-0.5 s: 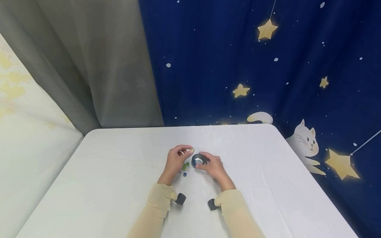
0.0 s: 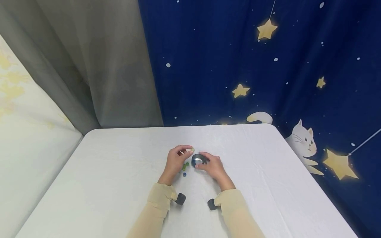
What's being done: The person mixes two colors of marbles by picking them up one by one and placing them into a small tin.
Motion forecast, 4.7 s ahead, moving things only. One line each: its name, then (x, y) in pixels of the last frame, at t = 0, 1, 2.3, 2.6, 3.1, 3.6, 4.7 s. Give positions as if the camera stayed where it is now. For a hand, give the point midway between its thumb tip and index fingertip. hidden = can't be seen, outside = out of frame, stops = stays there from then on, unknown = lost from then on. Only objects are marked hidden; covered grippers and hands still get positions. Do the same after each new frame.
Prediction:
light green glass marble: (193, 150) (195, 158) stops
blue glass marble: (177, 169) (177, 169) (177, 169) (177, 169) (177, 168) (177, 169) (178, 160)
left hand: (189, 150) (183, 150) (176, 163) (175, 166) (174, 169) (173, 170) (173, 162)

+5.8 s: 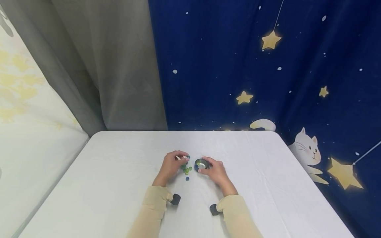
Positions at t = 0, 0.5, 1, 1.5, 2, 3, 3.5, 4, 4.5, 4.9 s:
blue glass marble: (189, 157) (194, 156) (196, 155) (202, 167) (202, 167) hidden hidden hidden hidden hidden
blue glass marble: (188, 178) (188, 178) (188, 178) (188, 178) (188, 178) (188, 178) (187, 178) (188, 178) (187, 174) (187, 171)
left hand: (185, 158) (190, 157) (192, 156) (192, 156) (189, 157) (186, 176) (185, 179) (185, 179) (184, 176) (184, 172)

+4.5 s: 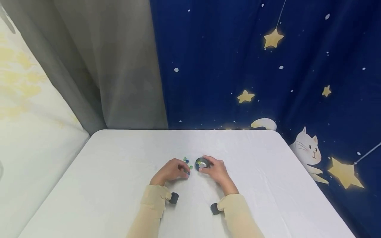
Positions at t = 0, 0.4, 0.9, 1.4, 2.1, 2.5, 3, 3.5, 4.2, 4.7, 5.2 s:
blue glass marble: (188, 173) (188, 170) (188, 166) (188, 164) (193, 158) (197, 157) (199, 157) (200, 166) hidden hidden hidden
left hand: (185, 175) (185, 171) (185, 168) (184, 166) (189, 159) (193, 158) (195, 158) (195, 158) (188, 160) (184, 166) (182, 169)

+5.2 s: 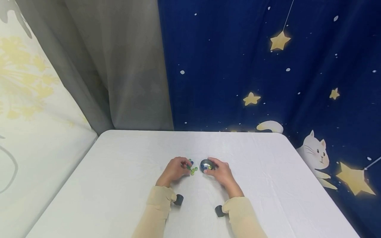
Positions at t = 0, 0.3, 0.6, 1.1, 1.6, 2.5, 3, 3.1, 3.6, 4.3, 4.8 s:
green glass marble: (189, 168) (189, 168) (189, 168) (188, 167) (189, 167) (192, 165) (195, 160) (195, 160) (197, 158) (201, 156) (204, 157)
left hand: (187, 170) (187, 171) (187, 171) (187, 171) (187, 172) (189, 166) (192, 162) (192, 161) (193, 159) (198, 157) (199, 158)

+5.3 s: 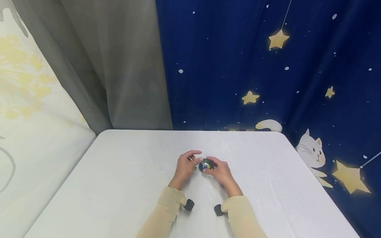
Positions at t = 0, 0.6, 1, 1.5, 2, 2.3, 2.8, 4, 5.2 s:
yellow-green glass marble: (191, 172) (191, 172) (191, 172) (191, 172) (191, 172) (191, 172) (192, 171) (191, 170) (190, 163)
left hand: (198, 157) (194, 157) (192, 160) (189, 164) (188, 168) (188, 170) (188, 172) (188, 172) (187, 165)

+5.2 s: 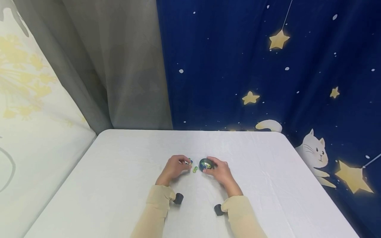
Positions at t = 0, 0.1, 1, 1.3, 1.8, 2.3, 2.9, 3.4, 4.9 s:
yellow-green glass marble: (190, 163) (190, 163) (193, 156) (195, 155) (199, 155) (201, 155) (207, 163) hidden hidden
left hand: (187, 165) (187, 165) (190, 159) (193, 157) (196, 156) (198, 157) (199, 156) (196, 158) (193, 169)

